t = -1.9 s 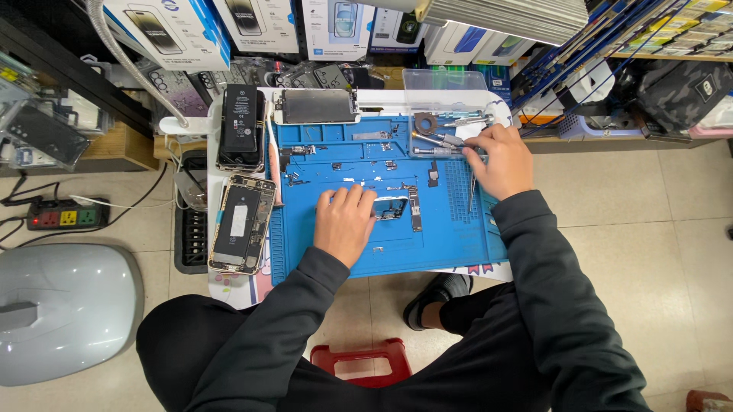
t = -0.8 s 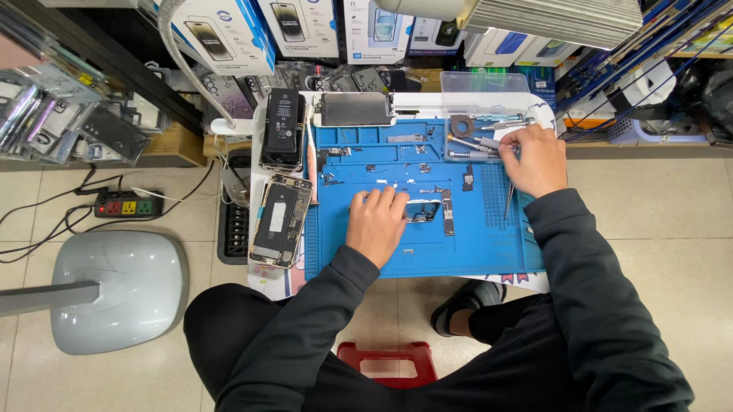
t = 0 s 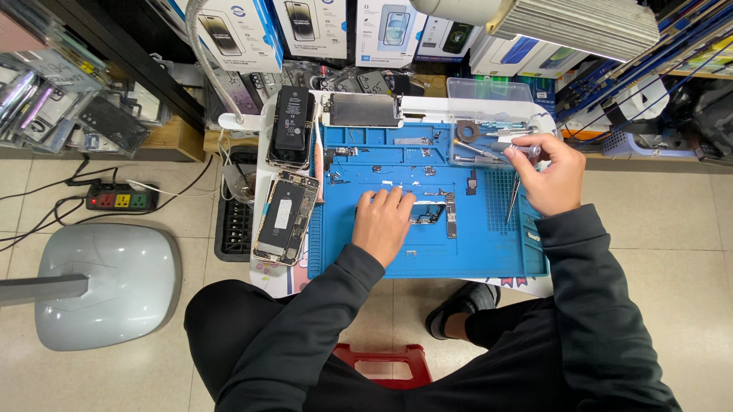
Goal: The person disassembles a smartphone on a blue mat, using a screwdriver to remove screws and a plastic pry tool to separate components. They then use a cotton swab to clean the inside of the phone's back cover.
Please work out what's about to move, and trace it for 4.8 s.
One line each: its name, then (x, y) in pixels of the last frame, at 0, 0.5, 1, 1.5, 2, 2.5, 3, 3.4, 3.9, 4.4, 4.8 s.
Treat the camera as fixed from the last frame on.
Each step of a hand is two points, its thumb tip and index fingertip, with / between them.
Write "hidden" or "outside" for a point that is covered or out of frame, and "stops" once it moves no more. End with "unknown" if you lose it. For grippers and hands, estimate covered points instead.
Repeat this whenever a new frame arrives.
silver precision screwdriver: (515, 149) (458, 207) (444, 206) (444, 207) (444, 207) (443, 207) (432, 205) (426, 202) stops
right hand: (509, 148)/(514, 140) (447, 204)/(450, 207) (436, 206)/(439, 207) (436, 206)/(438, 207) (436, 207)/(438, 208) (435, 205)/(440, 209) (433, 205)/(431, 201) (428, 199)/(430, 200) (427, 199)/(424, 190) stops

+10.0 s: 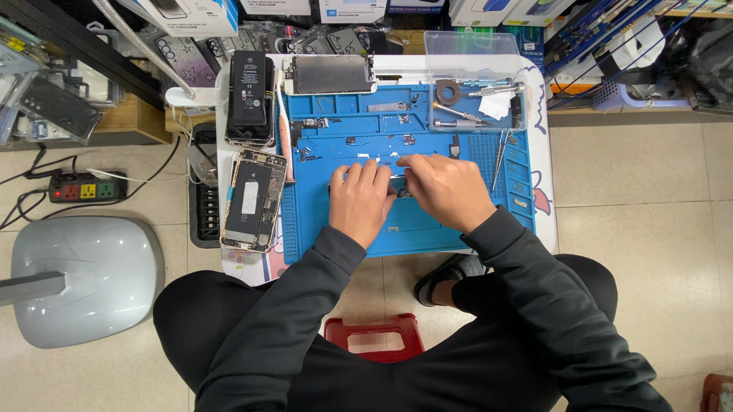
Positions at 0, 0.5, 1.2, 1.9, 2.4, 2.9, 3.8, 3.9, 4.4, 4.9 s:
right hand: (407, 170)/(404, 165) (402, 169)/(395, 165) (406, 171)/(401, 164) (406, 173)/(403, 168) (406, 172)/(401, 167) (404, 175)/(402, 169) (411, 176)/(404, 170) (411, 176)/(407, 173) (405, 187)/(408, 179) (411, 179)/(409, 176)

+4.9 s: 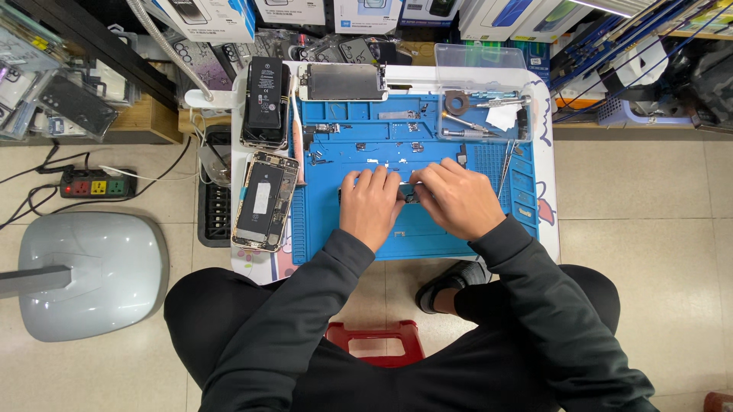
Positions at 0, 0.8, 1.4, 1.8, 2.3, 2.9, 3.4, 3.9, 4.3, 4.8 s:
silver precision screwdriver: (413, 185) (423, 182) (489, 134) (497, 118) (493, 122) stops
metal tweezers: (506, 167) (506, 167) (506, 167) (506, 167) (506, 167) (506, 167) (497, 181) (470, 211) (447, 211) (446, 207)
right hand: (420, 185)/(418, 182) (428, 181)/(424, 178) (501, 128)/(493, 125) (507, 122)/(502, 111) (504, 127)/(501, 117) (505, 157)/(502, 152) (505, 175)/(502, 161) (449, 210)/(451, 205) (431, 203)/(433, 207) (428, 202)/(430, 207)

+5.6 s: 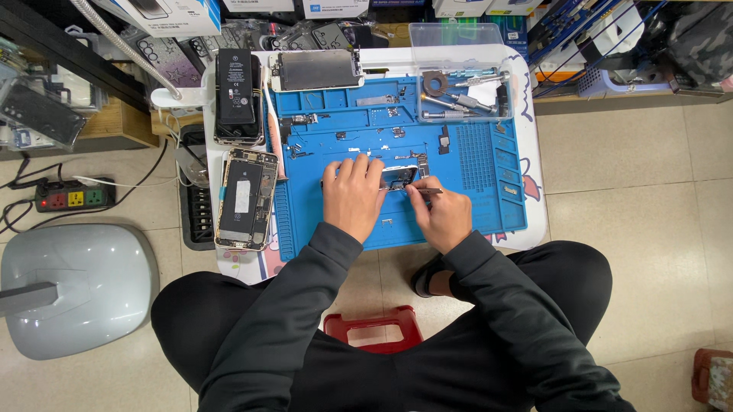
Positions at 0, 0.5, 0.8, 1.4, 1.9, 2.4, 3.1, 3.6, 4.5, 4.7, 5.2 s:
metal tweezers: (423, 191) (425, 193) (425, 191) (425, 193) (425, 195) (423, 195) (425, 195) (424, 195) (519, 151) (508, 151) (505, 150)
right hand: (412, 188)/(414, 190) (408, 190)/(410, 196) (406, 191)/(408, 197) (409, 194)/(410, 198) (410, 197)/(411, 200) (409, 197)/(412, 200) (410, 194)/(412, 198) (409, 197)/(412, 200) (502, 145)/(499, 152) (492, 143)/(491, 151) (490, 145)/(490, 151)

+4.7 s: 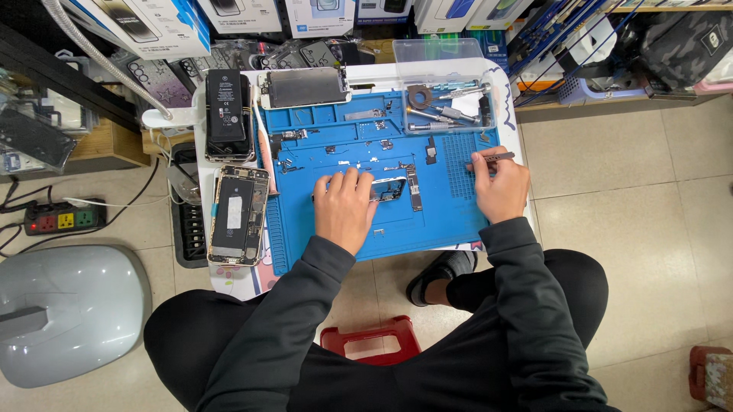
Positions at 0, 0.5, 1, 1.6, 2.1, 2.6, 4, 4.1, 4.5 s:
metal tweezers: (491, 159) (489, 158) (434, 192) (414, 195) (411, 197) (410, 197) (360, 137) (330, 135) (290, 146)
opened phone housing: (379, 190) (379, 190) (379, 190) (378, 189) (378, 190) (377, 189) (378, 194) (378, 195) (322, 203)
small black flex cable: hidden hidden hidden (388, 195) (392, 199) (386, 199) (316, 155) (292, 160) (278, 168)
left hand: (373, 201)/(368, 182) (374, 202)/(368, 181) (375, 202)/(368, 181) (373, 201)/(367, 181) (372, 201)/(367, 181) (372, 201)/(367, 180) (366, 193)/(363, 185) stops
right hand: (476, 151)/(476, 159) (474, 153)/(475, 160) (417, 190)/(414, 187) (404, 192)/(402, 193) (404, 192)/(404, 196) (405, 194)/(407, 199) (337, 139)/(338, 148) (307, 139)/(315, 159) (287, 159)/(307, 169)

